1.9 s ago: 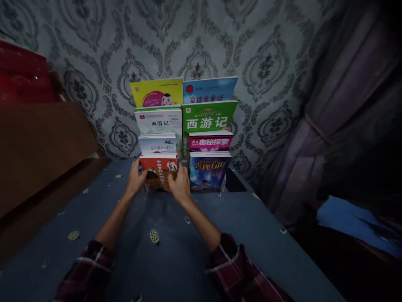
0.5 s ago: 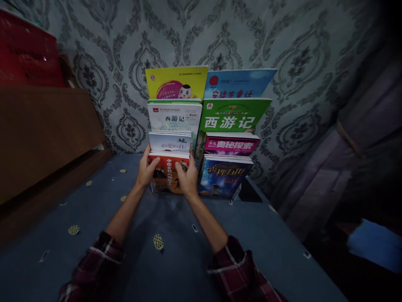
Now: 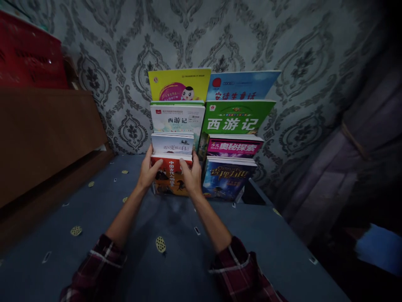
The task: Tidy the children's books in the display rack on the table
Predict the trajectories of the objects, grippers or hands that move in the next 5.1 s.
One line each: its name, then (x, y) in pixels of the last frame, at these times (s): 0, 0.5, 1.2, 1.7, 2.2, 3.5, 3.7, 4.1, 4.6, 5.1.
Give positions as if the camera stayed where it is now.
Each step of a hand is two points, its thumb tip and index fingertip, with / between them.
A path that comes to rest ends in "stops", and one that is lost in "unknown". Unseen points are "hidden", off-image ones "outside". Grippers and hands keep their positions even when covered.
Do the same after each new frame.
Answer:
left hand: (163, 158)/(156, 140) (163, 159)/(156, 141) (157, 148)/(145, 131) (152, 169)/(151, 151) (176, 209)/(189, 205) (159, 179)/(155, 163) (158, 179)/(156, 163) (161, 180)/(159, 164) (161, 171)/(157, 158) (160, 167)/(159, 154)
right hand: (181, 158)/(190, 146) (180, 159)/(190, 145) (181, 162)/(195, 146) (192, 214)/(187, 192) (188, 228)/(181, 223) (182, 184)/(185, 172) (182, 185)/(184, 174) (184, 184)/(181, 178) (191, 175)/(193, 158) (188, 173)/(187, 158)

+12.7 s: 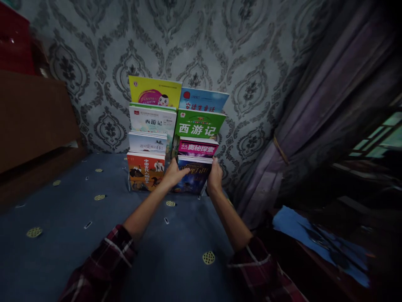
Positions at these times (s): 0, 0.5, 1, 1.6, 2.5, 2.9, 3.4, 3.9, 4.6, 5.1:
orange-covered book: (146, 173) (146, 173) (146, 173) (146, 173) (152, 172) (155, 172) (146, 174) stops
left hand: (189, 168)/(182, 155) (191, 172)/(185, 154) (131, 123)/(126, 106) (124, 131)/(124, 120) (131, 182)/(135, 166) (133, 184)/(135, 165) (135, 152)/(130, 139) (133, 153)/(130, 138) (139, 208)/(145, 205) (143, 213)/(148, 210)

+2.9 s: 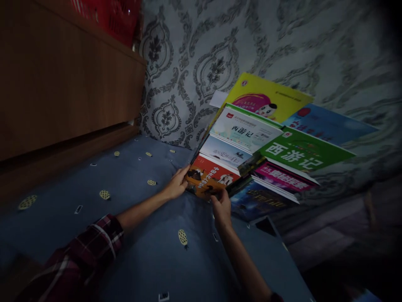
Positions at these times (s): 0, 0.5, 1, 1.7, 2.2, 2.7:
black smartphone: (266, 227) (266, 227) (266, 227) (263, 218) (264, 214) hidden
left hand: (185, 183)/(191, 165) (206, 154)/(198, 137) (207, 156)/(204, 137) (191, 212)/(196, 211) (191, 218)/(195, 216) (191, 218)/(194, 215)
right hand: (210, 193)/(213, 185) (229, 189)/(241, 172) unknown

